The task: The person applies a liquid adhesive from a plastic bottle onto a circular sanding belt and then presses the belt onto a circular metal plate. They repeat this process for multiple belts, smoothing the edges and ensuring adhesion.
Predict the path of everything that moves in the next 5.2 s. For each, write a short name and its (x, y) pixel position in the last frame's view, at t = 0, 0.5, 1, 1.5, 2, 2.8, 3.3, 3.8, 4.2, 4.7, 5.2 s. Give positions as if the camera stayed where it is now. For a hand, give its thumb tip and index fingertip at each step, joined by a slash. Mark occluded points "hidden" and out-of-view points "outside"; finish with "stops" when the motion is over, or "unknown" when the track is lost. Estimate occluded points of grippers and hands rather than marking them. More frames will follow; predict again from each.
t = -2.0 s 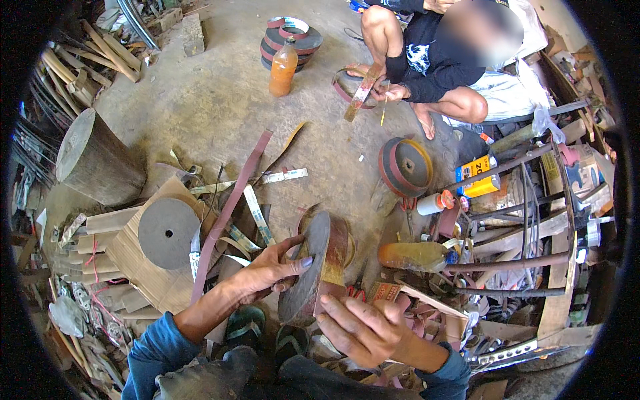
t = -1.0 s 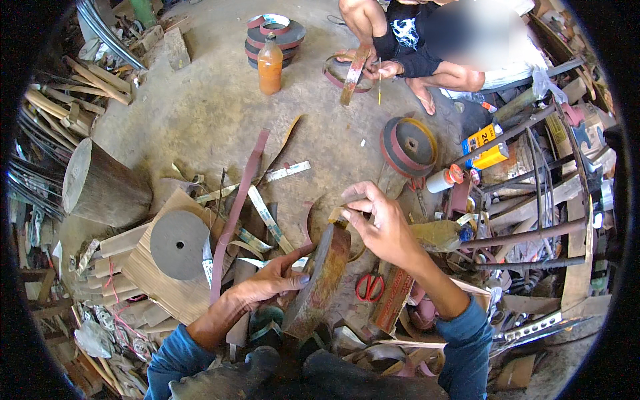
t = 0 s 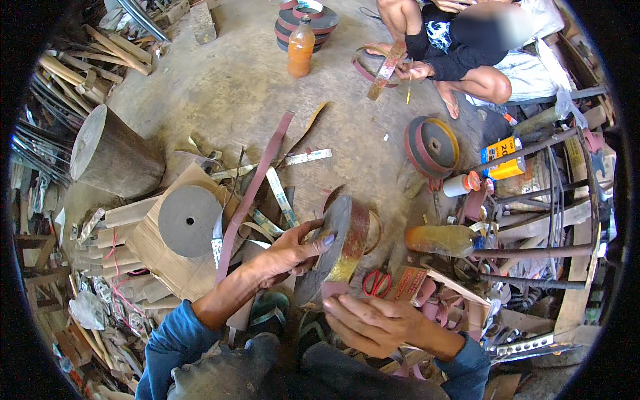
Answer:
thick grey wheel with glue-stained reddish rim: (335, 251) (315, 245) (302, 227) (315, 228) (327, 247) (335, 238) (323, 242) (315, 222) (319, 221) (341, 257) (330, 256)
small piece of reddish sandpaper: (334, 290) (387, 238) (350, 247) (309, 319) (348, 252) (353, 282) (367, 216) (375, 216) (361, 261) (394, 200) (359, 249)
left hand: (333, 241)/(325, 227) (328, 243)/(312, 206) (320, 230)/(295, 186) (320, 219)/(304, 186) (325, 228)/(324, 211) (322, 219)/(322, 207) (336, 245)/(309, 207) (337, 223)/(299, 184) (338, 211)/(307, 183) (332, 251)/(333, 216) (338, 251)/(330, 225)
right hand: (349, 329)/(336, 319) (398, 257)/(400, 248) (369, 269)/(356, 255) (330, 330)/(315, 319) (363, 267)/(353, 259) (359, 311)/(363, 306) (386, 231)/(375, 220) (393, 230)/(384, 223) (365, 287)/(358, 272) (406, 219)/(410, 205) (376, 259)/(371, 255)

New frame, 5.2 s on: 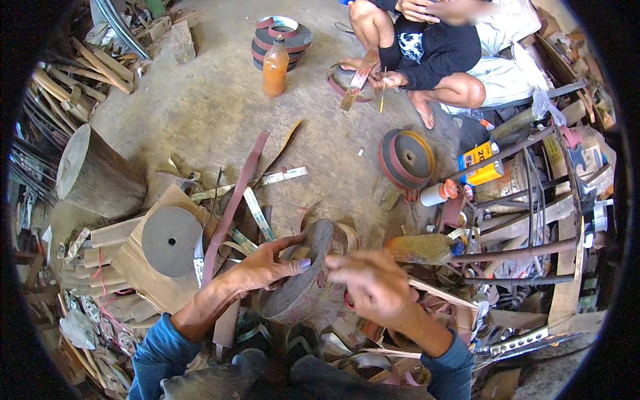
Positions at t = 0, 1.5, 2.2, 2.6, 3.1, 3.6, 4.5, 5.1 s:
thick grey wheel with glue-stained reddish rim: (305, 272) (312, 260) (319, 273) (315, 265) (313, 252) (315, 251) (305, 274) (310, 264)
small piece of reddish sandpaper: (330, 264) (337, 276) (363, 199) (346, 230) (338, 287) (329, 269) (335, 242) (328, 279)
left hand: (312, 267)/(305, 242) (314, 260)/(304, 227) (305, 277)/(312, 234) (311, 273)/(309, 230) (308, 259)/(301, 211) (306, 272)/(300, 215) (305, 272)/(306, 236) (307, 257)/(306, 227)
right hand: (347, 273)/(341, 269) (350, 298)/(346, 295) (373, 202)/(381, 179) (358, 237)/(358, 220) (344, 311)/(348, 295) (339, 295)/(335, 284) (349, 256)/(344, 244) (343, 302)/(330, 294)

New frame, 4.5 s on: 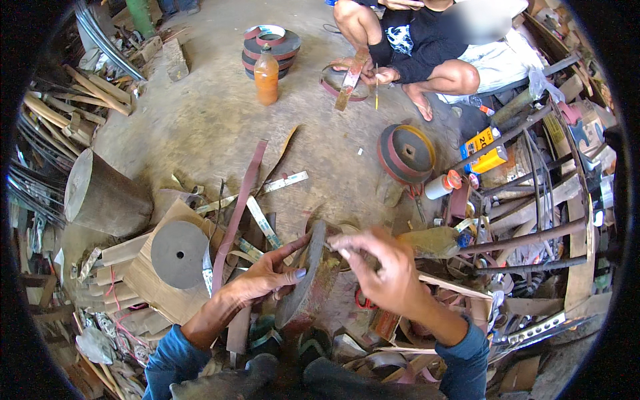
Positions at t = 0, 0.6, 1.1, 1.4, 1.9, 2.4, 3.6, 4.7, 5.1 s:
thick grey wheel with glue-stained reddish rim: (308, 277) (312, 267) (315, 290) (308, 284) (306, 274) (313, 283) (309, 277) (319, 279) (315, 265)
small piece of reddish sandpaper: (331, 244) (325, 280) (348, 218) (334, 236) (301, 313) (339, 256) (346, 206) (356, 201) (339, 260)
left hand: (306, 275)/(307, 240) (306, 261)/(306, 231) (307, 287)/(308, 250) (307, 276)/(303, 250) (301, 262)/(295, 248) (305, 290)/(306, 249) (311, 296)/(302, 240) (296, 316)/(310, 239) (304, 293)/(304, 227)
right hand: (347, 257)/(340, 245) (343, 302)/(327, 296) (359, 219)/(357, 208) (346, 243)/(342, 230) (316, 332)/(303, 312) (350, 262)/(352, 256) (357, 210)/(357, 202) (368, 208)/(367, 199) (355, 269)/(350, 264)

